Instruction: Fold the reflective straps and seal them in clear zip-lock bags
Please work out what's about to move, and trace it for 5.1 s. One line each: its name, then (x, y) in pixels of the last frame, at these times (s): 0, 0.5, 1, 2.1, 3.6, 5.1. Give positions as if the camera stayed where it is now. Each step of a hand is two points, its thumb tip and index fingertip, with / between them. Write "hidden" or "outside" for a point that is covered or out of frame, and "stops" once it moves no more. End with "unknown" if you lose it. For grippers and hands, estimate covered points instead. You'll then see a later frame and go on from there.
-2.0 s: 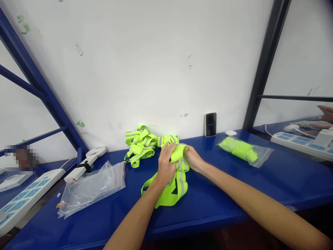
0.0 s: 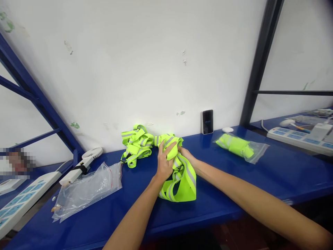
neon yellow reflective strap: (179, 175) (182, 178) (184, 159) (190, 152) (171, 156) (174, 155)
left hand: (173, 152)/(173, 142) (186, 165)/(176, 140) (186, 158)/(168, 142) (185, 165)/(184, 166) (175, 152)/(168, 140) (177, 149)/(173, 147)
right hand: (173, 147)/(170, 150) (172, 150)/(166, 151) (178, 142)/(178, 135) (196, 132)/(198, 129) (173, 141)/(167, 141) (178, 140)/(175, 145)

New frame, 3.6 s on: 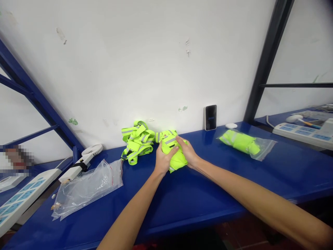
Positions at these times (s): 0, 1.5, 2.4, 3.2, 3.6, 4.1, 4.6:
neon yellow reflective strap: (174, 153) (177, 151) (179, 160) (170, 152) (168, 150) (179, 142) (178, 143)
clear zip-lock bag: (91, 186) (91, 186) (91, 186) (97, 182) (126, 160) (151, 154) (154, 160)
left hand: (179, 148)/(170, 136) (180, 145)/(176, 143) (172, 149)/(177, 143) (107, 187)/(107, 162) (146, 167)/(133, 136) (176, 158)/(166, 133) (178, 159)/(168, 137)
right hand: (176, 137)/(170, 137) (181, 136)/(178, 141) (174, 160)/(165, 149) (171, 147)/(169, 142) (169, 144)/(168, 138) (181, 135)/(180, 131) (180, 135)/(179, 132)

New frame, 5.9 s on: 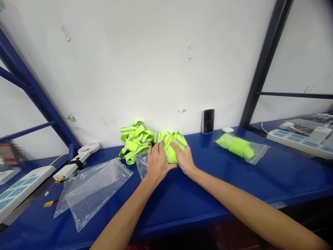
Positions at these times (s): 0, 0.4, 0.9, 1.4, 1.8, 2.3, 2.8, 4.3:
neon yellow reflective strap: (173, 147) (169, 149) (171, 156) (172, 158) (172, 159) (173, 159) (171, 161) (166, 162)
left hand: (175, 162)/(165, 142) (169, 162)/(163, 143) (173, 167)/(166, 146) (171, 170)/(167, 149) (171, 171)/(168, 149) (178, 170)/(169, 149) (176, 175)/(168, 153) (171, 177)/(168, 155)
right hand: (172, 142)/(172, 137) (171, 150)/(170, 143) (171, 151)/(173, 144) (174, 154)/(168, 146) (170, 154)/(173, 153) (171, 153)/(172, 151) (169, 163)/(168, 153) (169, 167)/(164, 154)

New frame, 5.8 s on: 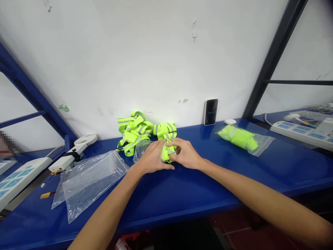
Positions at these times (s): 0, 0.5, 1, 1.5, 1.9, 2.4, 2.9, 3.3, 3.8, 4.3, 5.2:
neon yellow reflective strap: (168, 152) (167, 157) (167, 158) (165, 151) (159, 156) (163, 154) (167, 154) (170, 156) (167, 155) (169, 158) (166, 159)
clear zip-lock bag: (146, 151) (146, 154) (148, 155) (149, 154) (155, 156) (164, 154) (168, 154) (171, 156) (168, 154) (170, 157) (165, 157)
left hand: (174, 170)/(171, 142) (172, 167)/(172, 152) (175, 167)/(174, 148) (174, 160)/(166, 134) (169, 161)/(174, 140) (174, 155)/(176, 136) (165, 149)/(169, 141) (171, 146)/(171, 136) (167, 141)/(173, 140) (174, 148)/(174, 140) (170, 136)/(172, 142)
right hand: (171, 156)/(166, 148) (173, 160)/(168, 153) (168, 161)/(167, 161) (169, 155)/(166, 147) (172, 160)/(172, 166) (178, 146)/(173, 152) (179, 148)/(178, 149) (177, 141)/(178, 148) (177, 138)/(174, 141) (177, 138)/(177, 146) (173, 141)/(171, 147)

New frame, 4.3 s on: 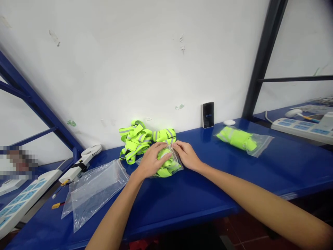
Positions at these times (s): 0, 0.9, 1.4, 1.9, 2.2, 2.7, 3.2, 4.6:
neon yellow reflective strap: (166, 164) (164, 165) (165, 167) (163, 170) (163, 170) (163, 164) (162, 166) (163, 167)
clear zip-lock bag: (168, 162) (163, 163) (163, 166) (162, 168) (162, 168) (162, 162) (162, 164) (162, 165)
left hand: (171, 154)/(171, 146) (167, 142)/(169, 148) (166, 142)/(166, 149) (167, 145)/(168, 148) (168, 147)/(169, 150) (159, 145)/(161, 146) (165, 147)/(167, 148) (167, 147)/(168, 148)
right hand: (173, 144)/(174, 152) (170, 147)/(169, 153) (170, 147)/(168, 150) (170, 148)/(169, 151) (170, 149)/(169, 152) (168, 148)/(167, 147) (171, 149)/(167, 150) (170, 150)/(168, 152)

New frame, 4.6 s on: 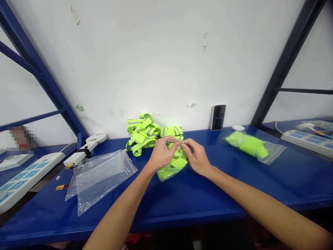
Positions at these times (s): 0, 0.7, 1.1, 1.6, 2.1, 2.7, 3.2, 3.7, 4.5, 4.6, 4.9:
neon yellow reflective strap: (174, 162) (176, 159) (178, 156) (176, 157) (174, 159) (173, 160) (175, 160) (175, 161) (188, 173) (191, 179) (195, 188)
clear zip-lock bag: (173, 160) (176, 157) (177, 154) (175, 155) (173, 158) (172, 158) (174, 158) (176, 159) (189, 171) (191, 176) (197, 188)
left hand: (180, 143)/(180, 144) (176, 139)/(176, 140) (175, 138)/(177, 138) (176, 139)/(177, 144) (174, 145)/(175, 148) (177, 143)/(176, 145) (177, 143)/(176, 147) (179, 144)/(178, 147) (185, 164)/(182, 167) (184, 174)/(181, 176) (197, 197)/(183, 195)
right hand: (183, 146)/(180, 148) (186, 143)/(184, 142) (187, 140)/(185, 139) (185, 141)/(182, 141) (185, 143)/(180, 145) (183, 145)/(180, 145) (184, 144)/(182, 146) (182, 145)/(182, 145) (201, 162)/(202, 168) (206, 169)/(210, 177) (214, 190)/(224, 202)

